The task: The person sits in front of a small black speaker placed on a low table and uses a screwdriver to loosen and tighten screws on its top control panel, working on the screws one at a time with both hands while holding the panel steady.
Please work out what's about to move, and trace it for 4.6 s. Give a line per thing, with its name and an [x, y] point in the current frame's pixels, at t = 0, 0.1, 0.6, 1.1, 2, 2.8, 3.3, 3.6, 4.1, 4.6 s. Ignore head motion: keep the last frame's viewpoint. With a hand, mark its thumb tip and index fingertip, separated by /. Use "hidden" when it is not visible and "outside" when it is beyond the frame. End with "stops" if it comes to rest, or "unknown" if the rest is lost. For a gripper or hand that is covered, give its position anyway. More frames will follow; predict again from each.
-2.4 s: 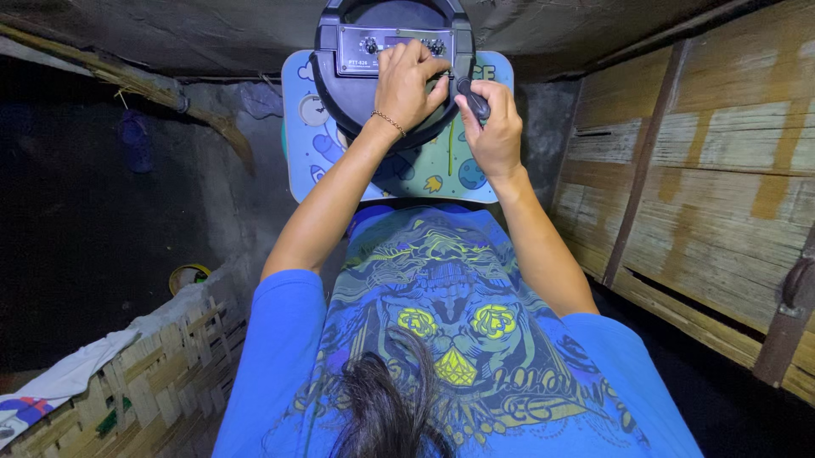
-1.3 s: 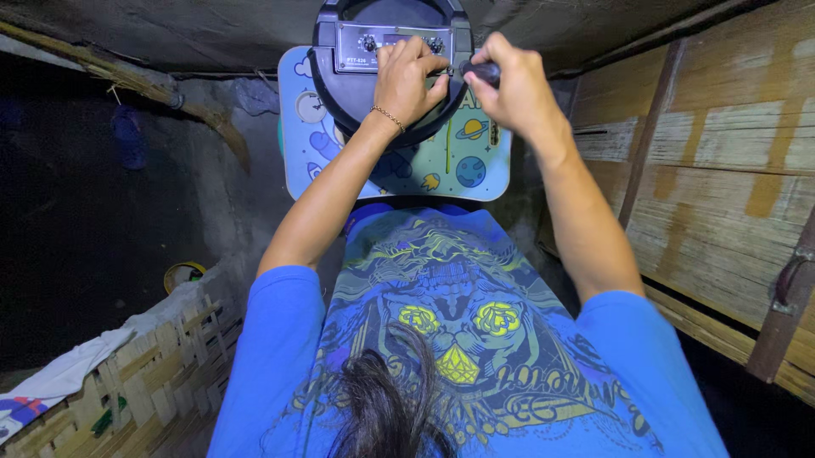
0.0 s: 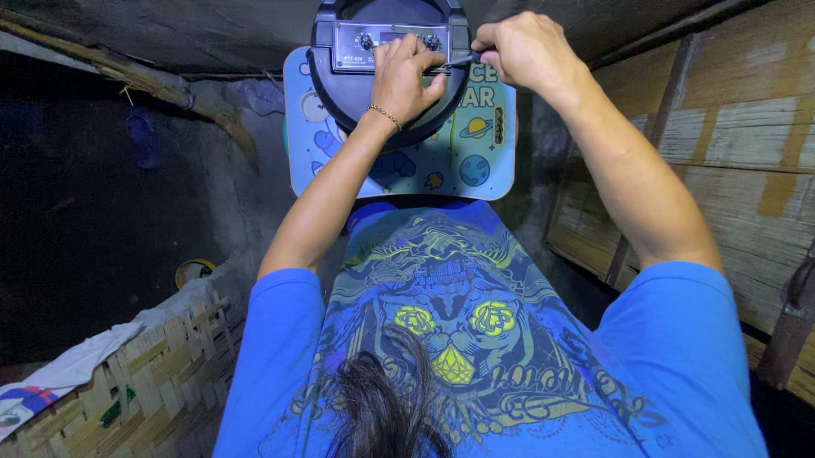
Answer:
black-handled screwdriver: [465, 60] [465, 58] [465, 49] [473, 62] [469, 99] [461, 75] [468, 59] [461, 45] [486, 43] [485, 91]
right hand: [482, 56]/[479, 43] [482, 53]/[478, 40] [477, 27]/[456, 28] [499, 60]/[478, 52] [462, 106]/[472, 90] [461, 87]/[460, 72] [497, 59]/[475, 47] [486, 33]/[459, 34] [502, 63]/[485, 44] [473, 97]/[476, 76]

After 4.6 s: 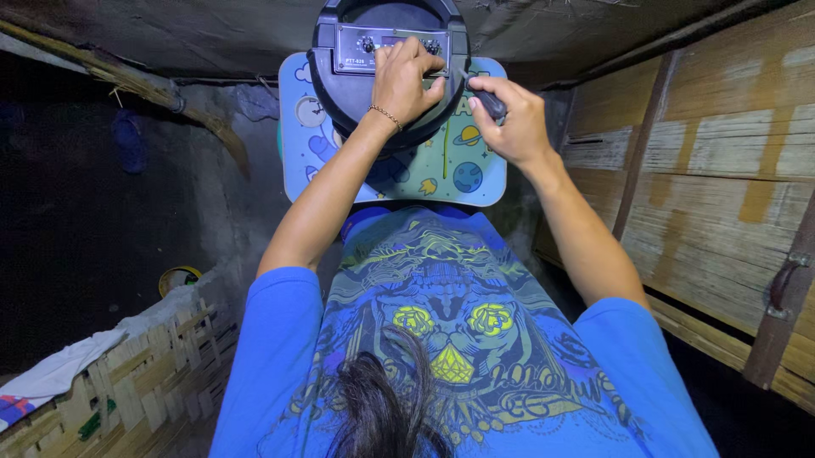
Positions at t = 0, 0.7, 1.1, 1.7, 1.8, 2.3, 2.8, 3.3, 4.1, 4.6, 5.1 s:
black-handled screwdriver: [484, 95] [479, 93] [478, 90] [471, 65] [467, 60] [450, 49] [484, 58] [469, 100] [461, 81] [454, 72] [457, 69]
right hand: [472, 101]/[475, 81] [479, 102]/[477, 82] [479, 100]/[476, 79] [473, 68]/[476, 62] [478, 62]/[478, 52] [466, 26]/[445, 37] [497, 67]/[490, 56] [468, 107]/[474, 91] [463, 94]/[466, 81] [452, 81]/[468, 75] [475, 73]/[467, 64]

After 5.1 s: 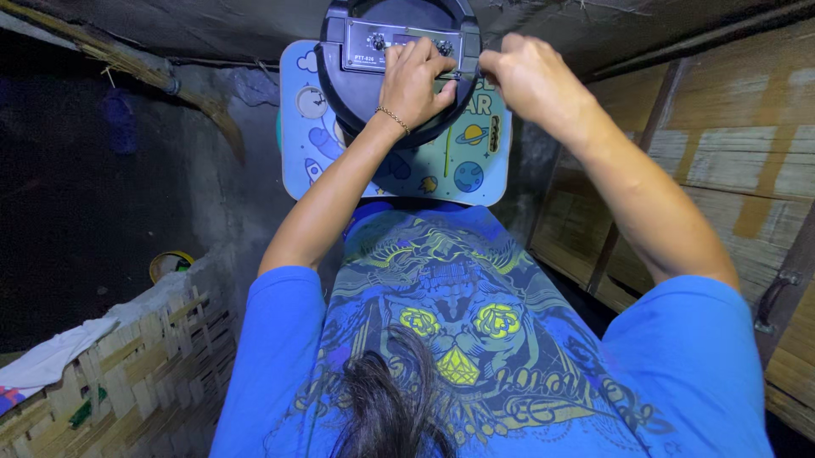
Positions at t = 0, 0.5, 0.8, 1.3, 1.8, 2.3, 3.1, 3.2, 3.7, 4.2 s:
black-handled screwdriver: [478, 74] [473, 50] [479, 56] [511, 80] [505, 92] [483, 103] [481, 97] [483, 89] [484, 82] [484, 91]
right hand: [495, 79]/[487, 70] [489, 28]/[465, 29] [508, 53]/[496, 52] [502, 95]/[512, 73] [495, 94]/[512, 89] [472, 104]/[487, 97] [467, 95]/[482, 84] [468, 89]/[482, 78] [472, 77]/[487, 66] [471, 90]/[485, 79]

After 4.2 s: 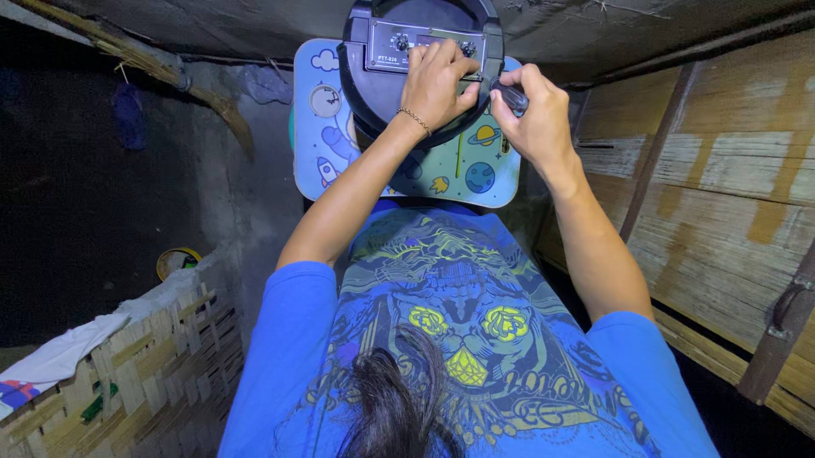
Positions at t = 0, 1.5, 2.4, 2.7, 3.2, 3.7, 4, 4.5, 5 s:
black-handled screwdriver: [507, 93] [516, 73] [496, 61] [487, 54] [496, 60] [513, 98] [515, 93] [509, 87] [499, 70]
right hand: [494, 92]/[508, 81] [533, 91]/[512, 74] [516, 45]/[505, 35] [508, 34]/[486, 36] [519, 50]/[524, 43] [515, 111]/[519, 91] [517, 105]/[519, 85] [512, 101]/[513, 82] [522, 77]/[517, 70]

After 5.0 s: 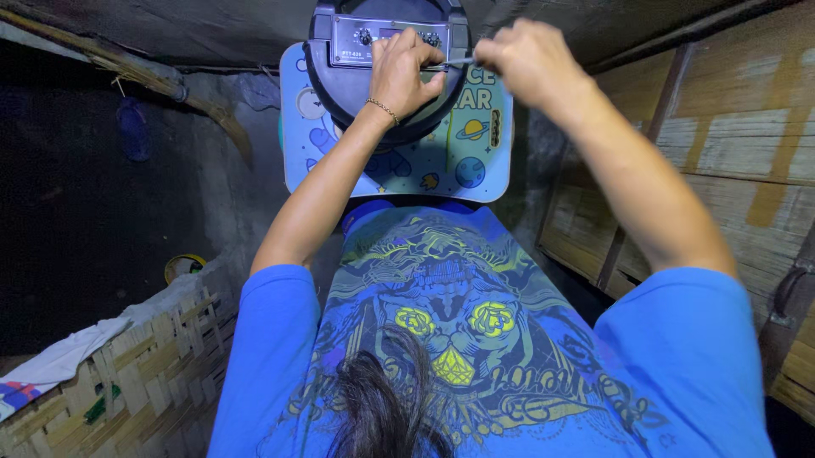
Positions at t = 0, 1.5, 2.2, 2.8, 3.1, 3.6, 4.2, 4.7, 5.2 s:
black-handled screwdriver: [469, 60] [493, 75] [489, 88] [501, 93] [500, 100] [507, 104] [489, 99] [479, 111] [484, 109]
left hand: [441, 77]/[439, 62] [445, 66]/[443, 62] [441, 66]/[437, 58] [439, 64]/[437, 55] [434, 58]/[432, 52] [439, 56]/[436, 51] [432, 62]/[431, 54] [428, 76]/[428, 70] [431, 70]/[426, 55]
right hand: [492, 67]/[486, 59] [486, 87]/[494, 59] [484, 102]/[491, 78] [493, 108]/[502, 85] [492, 112]/[500, 90] [500, 116]/[509, 93] [483, 113]/[490, 90] [473, 124]/[479, 102] [476, 122]/[484, 101]

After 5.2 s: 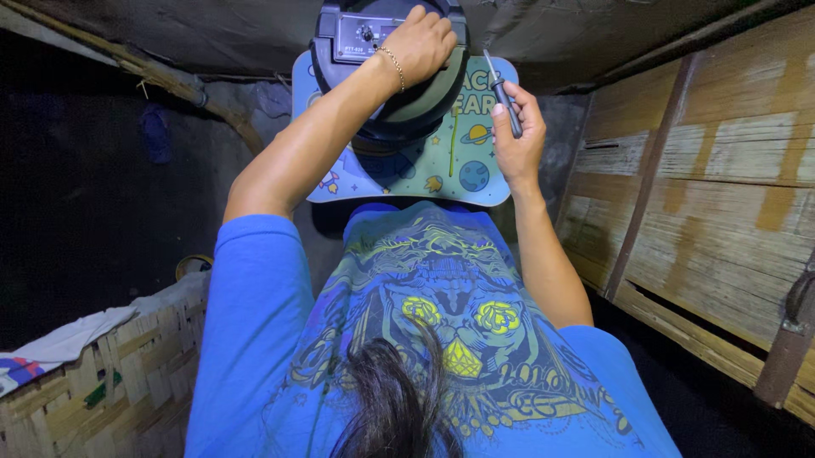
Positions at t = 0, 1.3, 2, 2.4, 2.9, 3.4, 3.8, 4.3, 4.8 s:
black-handled screwdriver: [503, 94] [481, 95] [485, 98] [488, 94] [442, 71] [413, 38] [422, 53] [409, 63] [440, 47]
left hand: [450, 60]/[445, 46] [454, 55]/[440, 50] [444, 59]/[443, 57] [438, 20]/[429, 21] [293, 15]/[292, 14] [307, 89]/[310, 89] [314, 90]/[314, 89] [294, 62]/[284, 52] [359, 19]/outside
right hand: [496, 107]/[504, 87] [475, 108]/[480, 87] [481, 109]/[486, 89] [483, 106]/[489, 86] [440, 84]/[444, 66] [414, 46]/[418, 32] [422, 66]/[430, 49] [405, 72]/[409, 55] [420, 37]/[425, 32]

